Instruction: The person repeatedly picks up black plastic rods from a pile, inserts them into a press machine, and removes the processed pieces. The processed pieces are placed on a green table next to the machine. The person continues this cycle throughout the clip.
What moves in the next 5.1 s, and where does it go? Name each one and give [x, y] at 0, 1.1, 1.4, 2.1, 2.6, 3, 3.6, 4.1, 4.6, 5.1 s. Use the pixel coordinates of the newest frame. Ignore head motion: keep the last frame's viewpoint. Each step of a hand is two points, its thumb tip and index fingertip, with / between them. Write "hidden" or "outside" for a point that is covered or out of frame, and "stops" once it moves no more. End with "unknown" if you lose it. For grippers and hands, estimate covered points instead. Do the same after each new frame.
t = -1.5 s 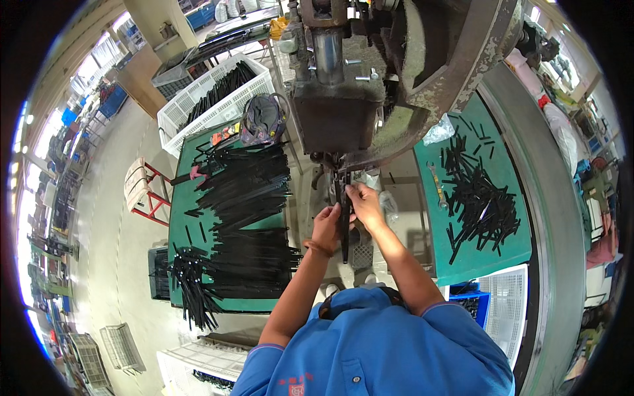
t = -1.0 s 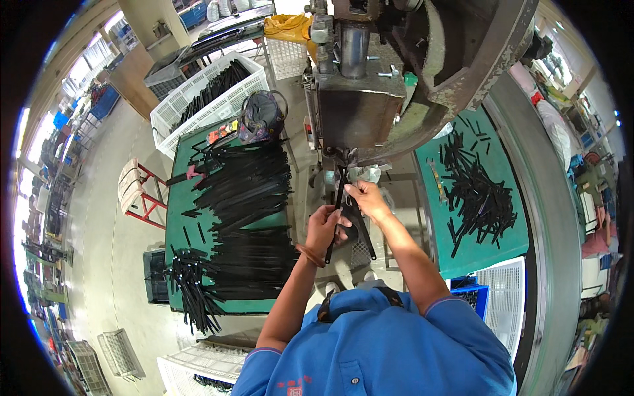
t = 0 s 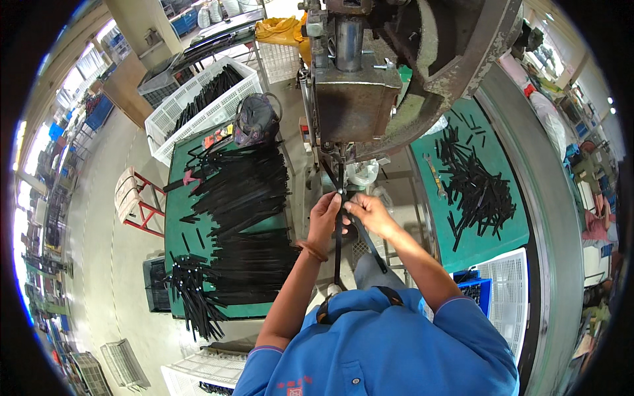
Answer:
pair of long black rods: [346, 216] [346, 222] [348, 219] [344, 226] [339, 230] [336, 229] [339, 230] [337, 230] [347, 219] [347, 221]
left hand: [337, 197]/[343, 199] [340, 204]/[346, 209] [342, 202]/[348, 209] [337, 205]/[342, 208] [333, 205]/[338, 209] [328, 205]/[331, 209] [329, 205]/[333, 209] [330, 208]/[333, 212] [340, 203]/[346, 208] [344, 202]/[348, 207]
right hand: [347, 207]/[347, 211] [347, 165]/[347, 158] [346, 157]/[344, 153] [334, 172]/[337, 171] [438, 179]/[439, 179] [467, 197]/[472, 201] [472, 202]/[474, 202] [463, 195]/[464, 193] [363, 197]/[364, 191] [366, 195]/[367, 193]

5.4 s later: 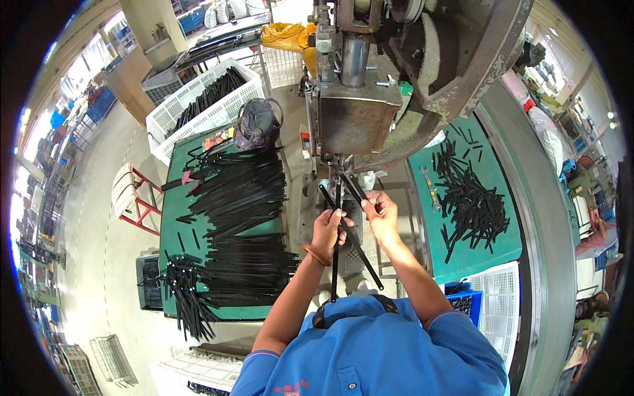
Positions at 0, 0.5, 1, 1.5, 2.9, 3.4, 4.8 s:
pair of long black rods: [342, 230] [343, 229] [344, 229] [321, 242] [335, 255] [334, 253] [354, 223]
short black rod: [351, 189] [350, 196] [356, 191] [328, 188] [337, 204] [334, 203] [375, 182]
short black rod: [362, 193] [372, 214] [384, 223] [360, 199] [330, 193] [330, 193] [328, 200]
left hand: [340, 210]/[344, 216] [340, 210]/[346, 215] [341, 210]/[346, 215] [313, 219]/[319, 223] [326, 239]/[333, 240] [325, 238]/[333, 240] [354, 209]/[360, 212]
right hand: [363, 200]/[363, 197] [378, 217]/[375, 221] [387, 228]/[386, 231] [360, 205]/[362, 206] [354, 161]/[357, 149] [334, 180]/[338, 184] [375, 179]/[373, 183]

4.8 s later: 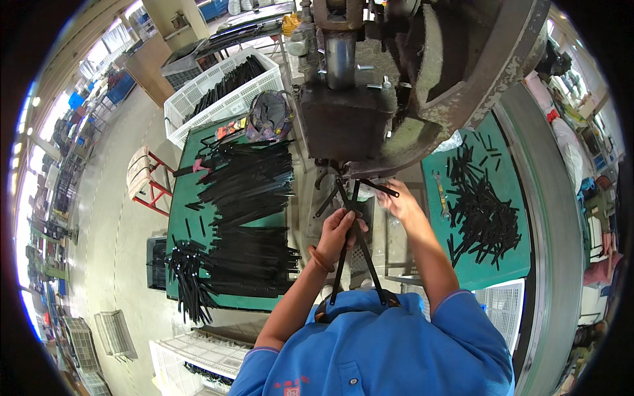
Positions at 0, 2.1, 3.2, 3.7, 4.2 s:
pair of long black rods: [352, 228] [234, 307] [200, 287] [188, 275] hidden
left hand: [352, 214]/[360, 217] [223, 293]/[231, 287] [202, 284]/[204, 274] [189, 272]/[181, 264] [254, 256]/[248, 237]
right hand: [381, 183]/[379, 186] [295, 262]/[298, 256] [299, 246]/[299, 241] [304, 243]/[308, 238] [300, 244]/[303, 242]

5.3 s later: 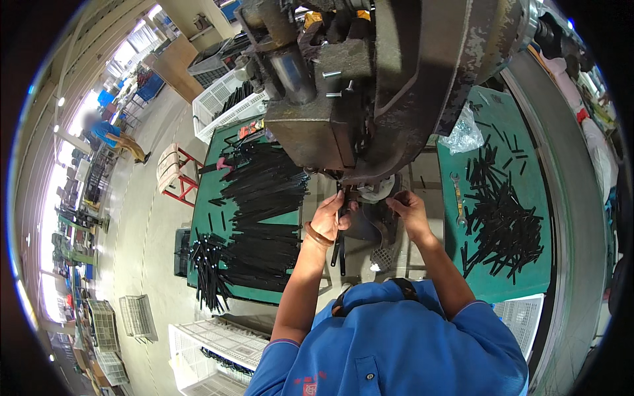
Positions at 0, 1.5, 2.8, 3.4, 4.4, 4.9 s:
left hand: [340, 194]/[351, 197] [335, 228]/[344, 227] [330, 226]/[340, 224] [335, 213]/[339, 220] [336, 216]/[343, 221] [330, 216]/[337, 218]
right hand: [389, 200]/[393, 202] [346, 190]/[350, 190] [357, 210]/[359, 213] [355, 241]/[359, 243] [359, 182]/[360, 178] [345, 184]/[349, 184]

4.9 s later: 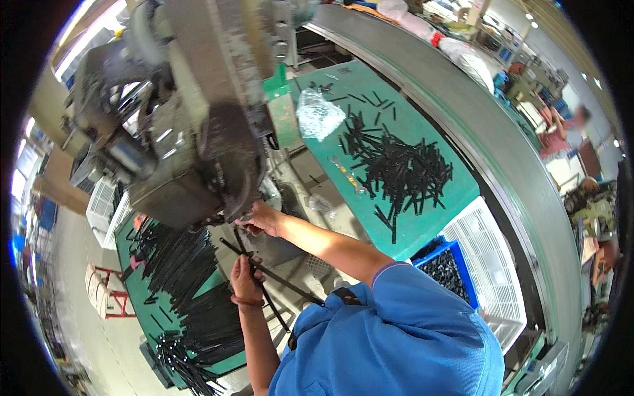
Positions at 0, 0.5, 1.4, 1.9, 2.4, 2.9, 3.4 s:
pair of long black rods: [258, 274] [259, 282] [267, 274] [260, 266] [261, 267] [263, 270] [240, 294]
short black rod: hidden hidden [312, 214] [245, 227] [255, 235] [256, 226] [224, 248]
short black rod: hidden hidden hidden hidden [282, 236] [303, 245] [250, 234]
left hand: [242, 257]/[248, 256] [240, 264]/[245, 261] [250, 259]/[256, 259] [250, 255]/[256, 256] [251, 253]/[258, 253] [249, 251]/[258, 251] [223, 279]/[230, 279]
right hand: [237, 223]/[241, 221] [426, 197]/[429, 197] [308, 214]/[314, 213] [249, 228]/[254, 228] [273, 231]/[279, 232] [293, 238]/[299, 240] [245, 227]/[252, 227]

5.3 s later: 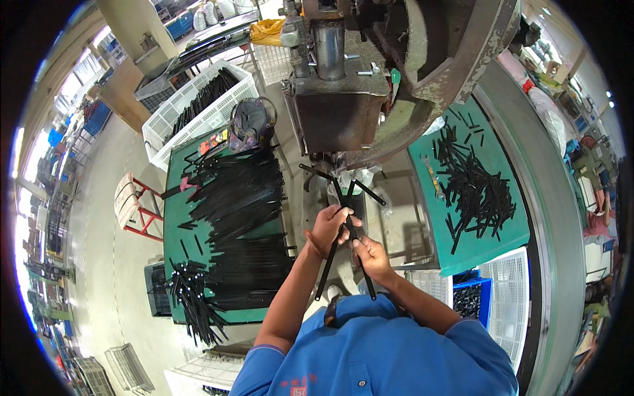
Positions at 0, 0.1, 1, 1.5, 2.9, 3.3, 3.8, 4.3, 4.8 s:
pair of long black rods: [346, 226] [344, 224] [328, 226] [191, 306] hidden hidden hidden hidden hidden
pair of long black rods: hidden hidden hidden hidden [331, 252] [343, 225] [338, 213] stops
short black rod: [369, 192] [368, 189] [347, 183] hidden hidden hidden hidden hidden hidden
short black rod: [316, 171] [315, 166] [287, 172] hidden hidden hidden hidden hidden hidden
left hand: [347, 207]/[351, 211] [347, 206]/[350, 211] [333, 213]/[328, 213] [197, 310]/[189, 307] [333, 256]/[332, 247] [346, 205]/[352, 194] [327, 177]/[339, 177] [338, 196]/[346, 194] [337, 195]/[346, 196]
right hand: [354, 240]/[349, 247] [352, 239]/[347, 246] [337, 242]/[335, 248] [283, 241]/[279, 231] [360, 192]/[361, 202] [341, 157]/[342, 146] [348, 162]/[347, 147] [333, 172]/[336, 178] [343, 188]/[344, 188]

